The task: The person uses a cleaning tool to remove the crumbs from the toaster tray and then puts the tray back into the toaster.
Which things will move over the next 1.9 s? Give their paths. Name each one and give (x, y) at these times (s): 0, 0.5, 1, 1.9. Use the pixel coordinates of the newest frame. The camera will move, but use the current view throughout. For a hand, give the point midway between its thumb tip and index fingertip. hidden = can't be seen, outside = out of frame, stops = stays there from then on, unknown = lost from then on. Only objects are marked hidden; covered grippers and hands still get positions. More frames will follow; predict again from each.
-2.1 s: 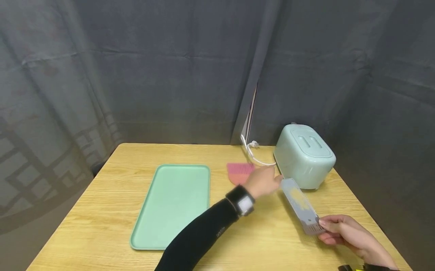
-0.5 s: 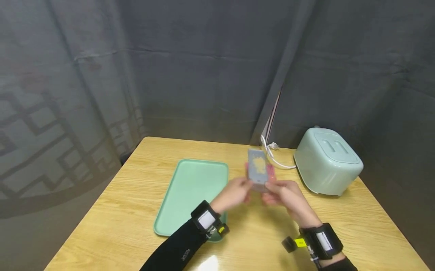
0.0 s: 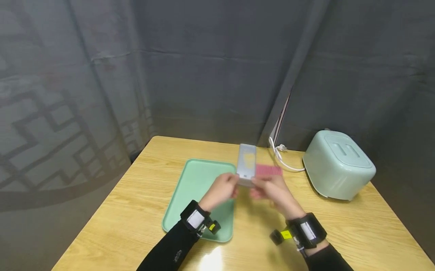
silver toaster crumb tray: (247, 163) (233, 160) (222, 156) (209, 157)
left hand: (242, 180) (226, 176) (209, 166) (191, 160)
right hand: (254, 182) (238, 180) (219, 175) (200, 178)

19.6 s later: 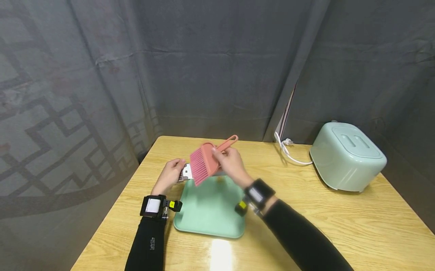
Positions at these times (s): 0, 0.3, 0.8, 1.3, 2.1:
silver toaster crumb tray: (188, 172) (190, 171) (196, 170) (199, 170) (200, 170)
pink hand brush: (207, 160) (211, 159) (217, 158) (226, 157) (229, 159)
right hand: (214, 150) (220, 146) (225, 147) (232, 147) (237, 147)

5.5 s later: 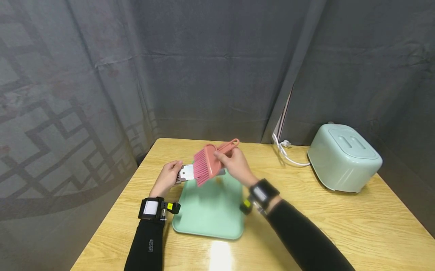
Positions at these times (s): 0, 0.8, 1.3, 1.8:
silver toaster crumb tray: (189, 172) (199, 172) stops
pink hand brush: (210, 161) (224, 161) (226, 161) (225, 164)
right hand: (217, 152) (231, 150) (233, 152) (235, 153)

